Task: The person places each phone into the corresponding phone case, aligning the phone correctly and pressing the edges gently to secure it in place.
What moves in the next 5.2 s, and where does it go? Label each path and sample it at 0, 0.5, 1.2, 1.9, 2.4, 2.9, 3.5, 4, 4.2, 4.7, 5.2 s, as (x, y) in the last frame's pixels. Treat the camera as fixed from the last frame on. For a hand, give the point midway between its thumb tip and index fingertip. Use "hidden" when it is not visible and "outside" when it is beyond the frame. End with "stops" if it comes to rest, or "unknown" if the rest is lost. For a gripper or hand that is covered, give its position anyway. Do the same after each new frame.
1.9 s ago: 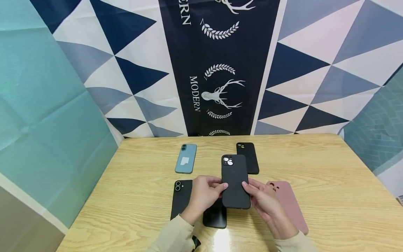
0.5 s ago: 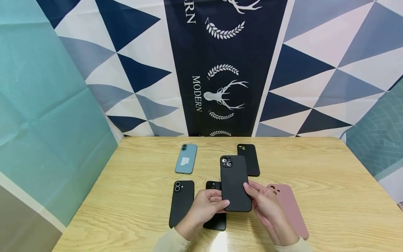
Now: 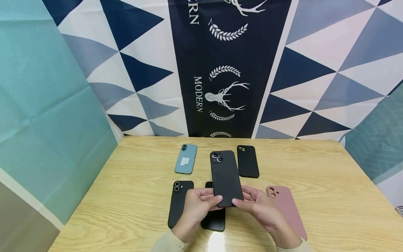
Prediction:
phone in black case: (226, 178) (225, 176) (228, 179) (229, 190) (232, 193) (228, 201) (228, 204) (230, 209) (230, 208) (227, 209) (225, 208)
left hand: (228, 194) (226, 191) (227, 185) (227, 192) (230, 197) (229, 189) (229, 191) (231, 196) (233, 194) (230, 187) (228, 186)

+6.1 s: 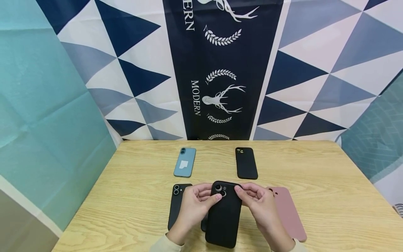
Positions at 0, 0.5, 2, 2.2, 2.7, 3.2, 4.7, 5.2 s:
phone in black case: (224, 213) (225, 215) (218, 200) (218, 199) (221, 192) (225, 187) (216, 163) (217, 164)
left hand: (227, 191) (227, 186) (212, 171) (213, 170) (220, 176) (226, 189) (218, 164) (216, 167)
right hand: (241, 189) (240, 189) (233, 200) (232, 201) (235, 193) (238, 188) (285, 217) (286, 218)

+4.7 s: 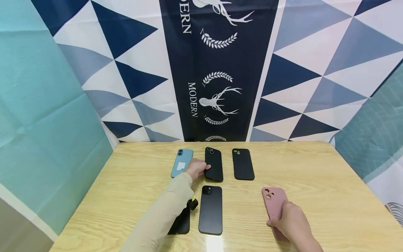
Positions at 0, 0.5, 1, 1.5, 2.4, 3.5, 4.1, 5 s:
phone in black case: (213, 164) (218, 164) (222, 162) stops
light blue phone: (182, 163) (182, 163) (182, 163) (186, 160) (188, 162) (188, 164) (199, 171) (216, 179)
pink phone case: (277, 209) (277, 209) (277, 209) (278, 209) (284, 212) (269, 208) (251, 194) (236, 186)
left hand: (215, 165) (213, 168) (198, 166) (194, 172) (194, 170) (185, 166) (196, 175) (212, 185)
right hand: (281, 216) (282, 217) (282, 217) (283, 214) (286, 216) (280, 205) (262, 193) (249, 187)

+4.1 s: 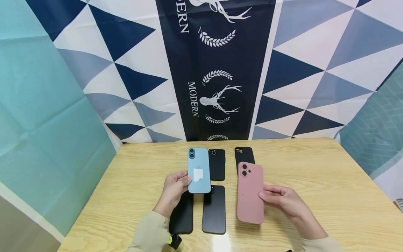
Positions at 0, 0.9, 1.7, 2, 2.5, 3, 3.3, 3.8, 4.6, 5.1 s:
light blue phone: (199, 171) (215, 179) (218, 179) (218, 179) hidden hidden hidden hidden hidden hidden
pink phone case: (251, 193) (234, 186) (231, 185) (231, 183) (223, 177) (223, 175) (228, 170) (224, 170) (227, 176) (221, 184)
left hand: (198, 175) (214, 184) (224, 186) (229, 185) (221, 181) (222, 183) (224, 189) (221, 190) (223, 192) (218, 188)
right hand: (265, 192) (251, 186) (245, 184) (246, 182) (239, 191) (236, 198) (239, 194) (236, 193) (240, 188) (234, 194)

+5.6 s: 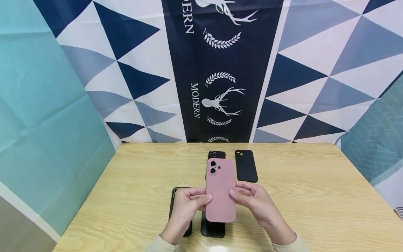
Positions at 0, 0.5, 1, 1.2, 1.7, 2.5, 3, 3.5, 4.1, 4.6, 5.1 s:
pink phone case: (221, 190) (224, 197) (221, 198) (220, 196) (224, 200) (221, 205) (224, 207) (224, 209) (221, 207) (225, 213) (230, 217)

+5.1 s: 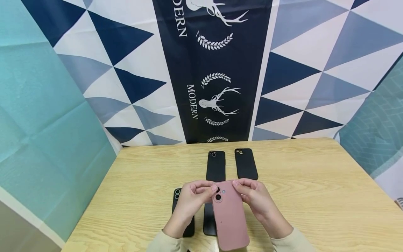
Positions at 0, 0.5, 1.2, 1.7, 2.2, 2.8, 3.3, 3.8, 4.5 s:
pink phone case: (229, 215) (233, 218) (224, 205) (228, 193) (226, 189) (188, 162) (179, 166) stops
left hand: (223, 187) (220, 186) (218, 178) (225, 191) (222, 188) (188, 162) (179, 167) (177, 171) (201, 186)
right hand: (237, 184) (236, 184) (237, 194) (242, 183) (240, 177) (252, 166) (251, 173) stops

